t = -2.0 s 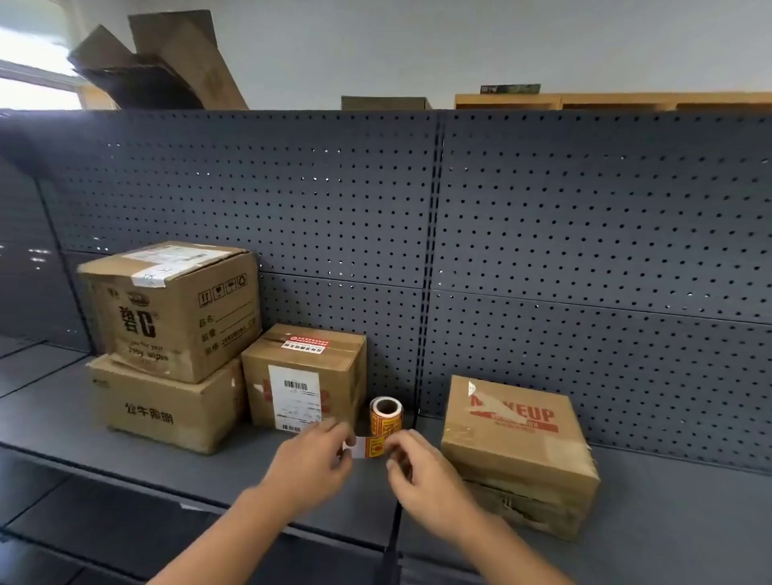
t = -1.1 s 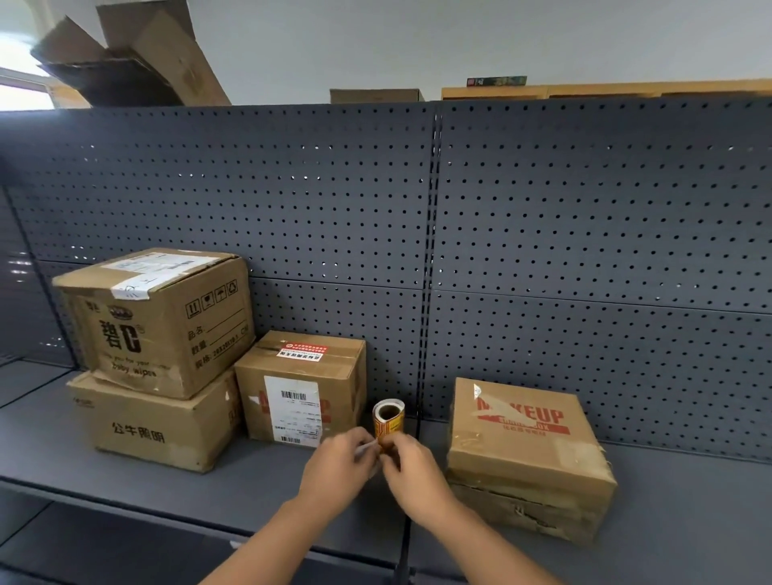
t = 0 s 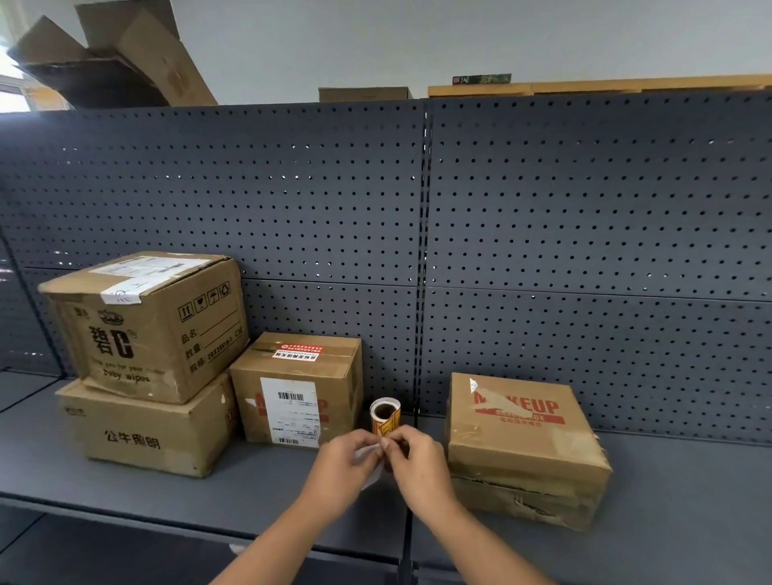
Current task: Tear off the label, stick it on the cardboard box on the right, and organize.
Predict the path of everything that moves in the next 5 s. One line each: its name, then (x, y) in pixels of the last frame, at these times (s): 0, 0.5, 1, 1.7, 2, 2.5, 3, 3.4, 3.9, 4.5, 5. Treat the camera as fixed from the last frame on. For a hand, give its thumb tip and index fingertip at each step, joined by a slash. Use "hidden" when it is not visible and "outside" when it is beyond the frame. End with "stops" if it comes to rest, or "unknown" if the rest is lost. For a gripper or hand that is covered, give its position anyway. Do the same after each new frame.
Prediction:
yellow and red fragile sticker: hidden hidden (394, 458) (431, 424) (428, 420) (516, 424) (592, 421) (586, 439) stops
left hand: (382, 450)/(389, 446) (381, 453)/(391, 447) (353, 446)/(360, 439) (424, 415)/(432, 421) (415, 420)/(420, 421) (495, 417)/(494, 410) (577, 414)/(549, 380) (567, 430)/(549, 404) (569, 438)/(560, 430) (572, 442)/(563, 436) (571, 436)/(559, 433)
right hand: (384, 441)/(380, 448) (388, 448)/(387, 455) (408, 456)/(404, 465) (427, 433)/(435, 445) (444, 431)/(435, 435) (526, 421)/(521, 417) (596, 414)/(613, 420) (591, 434)/(604, 437) (594, 438)/(602, 440) (593, 442)/(601, 443) (574, 438)/(601, 442)

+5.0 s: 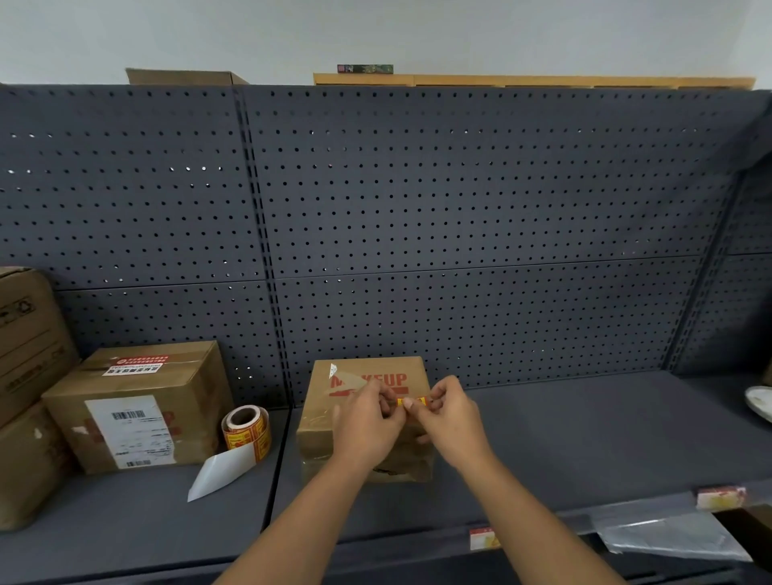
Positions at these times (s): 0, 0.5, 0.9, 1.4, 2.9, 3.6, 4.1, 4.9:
cardboard box with red MAKEUP print: (367, 419) (367, 419) (367, 419) (367, 419) (367, 419) (367, 419) (371, 419) (388, 404)
yellow and red fragile sticker: (410, 403) (415, 410) (411, 408) (409, 408) (413, 408) (413, 408) (413, 406) (375, 362)
left hand: (405, 400)/(395, 400) (404, 386)/(393, 389) (402, 384)/(392, 388) (394, 386)/(390, 385) (399, 398)/(398, 389) (365, 375)/(362, 373) (326, 398)/(312, 399) (335, 422)/(340, 438)
right hand: (408, 401)/(431, 401) (427, 400)/(428, 397) (409, 386)/(428, 398) (426, 386)/(426, 406) (432, 398)/(425, 426) (450, 392)/(443, 419) (416, 409)/(411, 406) (369, 357)/(400, 332)

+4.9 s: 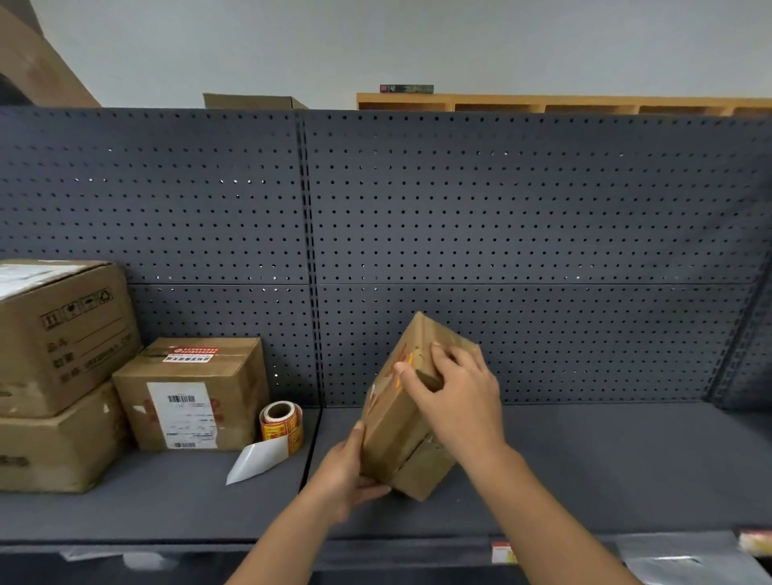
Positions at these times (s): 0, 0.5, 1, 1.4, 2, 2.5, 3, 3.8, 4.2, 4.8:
cardboard box with red MAKEUP print: (419, 408) (405, 419) (409, 421) (405, 419) (395, 426) stops
left hand: (366, 422)/(369, 438) (352, 413)/(373, 409) (389, 364)/(357, 353) (371, 365)/(373, 376) (322, 445)/(332, 442) (288, 452)/(279, 423) (264, 456)/(275, 440) (268, 462)/(276, 465) (270, 467)/(284, 463) (273, 469)/(284, 462)
right hand: (404, 361)/(433, 340) (346, 404)/(382, 375) (449, 379)/(439, 388) (422, 442)/(429, 418) (384, 454)/(391, 420) (372, 437)/(383, 402) (343, 426)/(335, 421) (277, 465)/(273, 471) (281, 464)/(274, 470) (281, 464)/(280, 466)

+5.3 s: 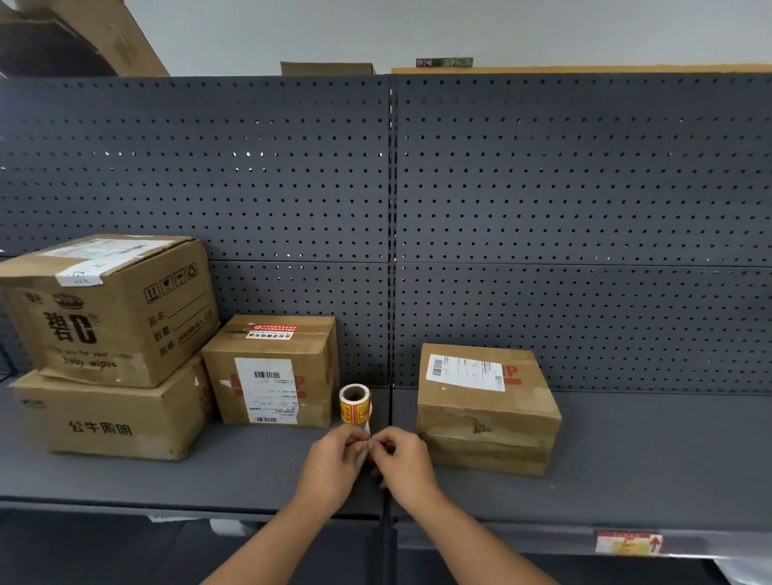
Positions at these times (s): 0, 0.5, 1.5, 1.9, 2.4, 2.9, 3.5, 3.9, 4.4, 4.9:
yellow and red fragile sticker: hidden hidden (424, 387) (433, 398) (469, 379) (508, 400) (542, 383) (542, 377) (532, 396) (530, 400)
left hand: (364, 446)/(370, 443) (368, 431)/(371, 426) (403, 397)/(410, 397) (445, 393)/(449, 389) (492, 396)/(485, 371) (498, 400)/(516, 387) (536, 384)/(534, 376) (539, 372)/(512, 344) (528, 395)/(510, 373) (527, 394)/(504, 368)
right hand: (372, 443)/(366, 447) (375, 434)/(371, 440) (440, 390)/(435, 391) (452, 421)/(452, 408) (509, 400)/(509, 401) (520, 395)/(518, 397) (559, 380)/(557, 379) (553, 373)/(560, 379) (545, 395)/(557, 391) (542, 400)/(549, 396)

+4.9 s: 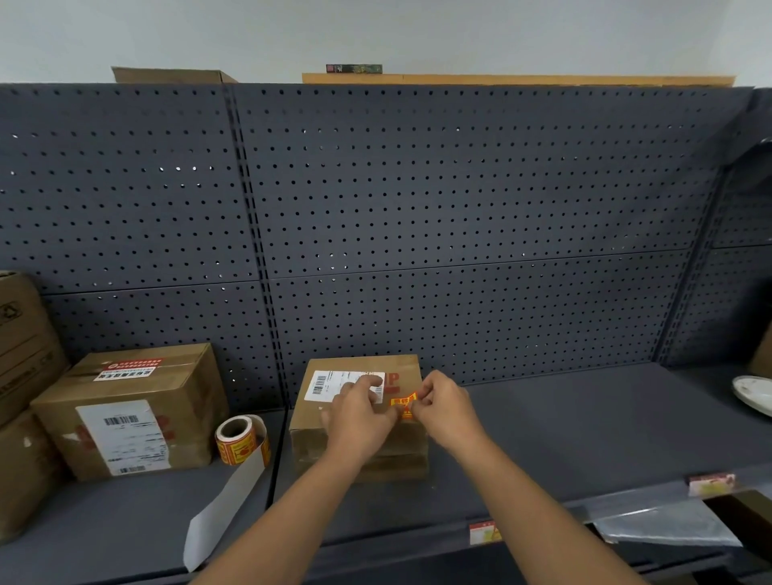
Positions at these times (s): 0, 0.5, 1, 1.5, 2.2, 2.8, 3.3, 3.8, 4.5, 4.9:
cardboard box with red MAKEUP print: (361, 417) (361, 417) (361, 417) (361, 417) (361, 417) (361, 417) (361, 417) (359, 416) (361, 406) (368, 403)
yellow and red fragile sticker: (404, 405) (409, 406) (403, 408) (407, 407) (403, 406) (408, 408) (406, 407) (401, 407) (406, 411) (416, 438)
left hand: (400, 400)/(381, 376) (396, 386)/(385, 389) (386, 386)/(384, 382) (389, 392)/(377, 379) (388, 390)/(379, 380) (391, 382)/(383, 381) (390, 398)/(387, 381) (318, 377)/(305, 366) (317, 389)/(310, 393) (328, 439)/(314, 400)
right hand: (416, 403)/(421, 399) (419, 396)/(420, 408) (416, 388)/(418, 410) (409, 399)/(411, 411) (410, 390)/(416, 410) (416, 387)/(418, 408) (407, 402)/(410, 412) (417, 364)/(421, 380) (412, 385)/(409, 389) (425, 418)/(427, 410)

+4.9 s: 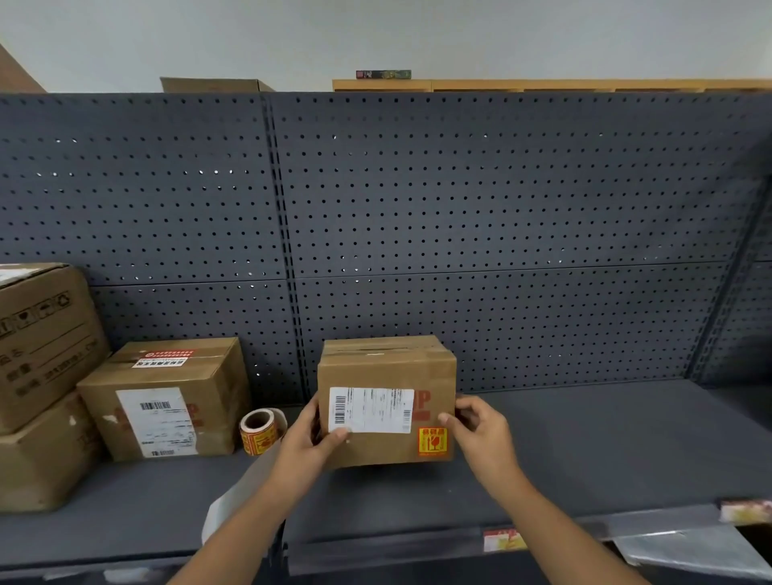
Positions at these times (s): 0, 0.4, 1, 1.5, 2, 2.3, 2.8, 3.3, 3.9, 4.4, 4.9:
cardboard box with red MAKEUP print: (386, 403) (382, 417) (390, 416) (476, 393) (596, 373) (654, 373) (666, 372) (659, 371) (675, 366) (669, 366) (669, 366)
yellow and red fragile sticker: (433, 440) (427, 466) (440, 465) (544, 434) (686, 403) (739, 395) (737, 394) (735, 391) (756, 385) (745, 392) (732, 400)
left hand: (347, 436)/(334, 397) (341, 436)/(317, 400) (329, 374)/(336, 376) (428, 349)/(425, 346) (567, 336)/(559, 332) (635, 337)/(611, 335) (638, 329)/(612, 326) (633, 332)/(612, 332) (639, 337)/(623, 328) (582, 368)/(575, 345) (453, 389)/(436, 360)
right hand: (443, 421)/(445, 413) (455, 435)/(452, 422) (438, 374)/(439, 368) (541, 350)/(531, 345) (666, 329)/(652, 328) (720, 330)/(709, 331) (730, 327)/(718, 339) (739, 317)/(715, 335) (734, 343)/(729, 320) (674, 376)/(665, 348) (528, 396)/(523, 362)

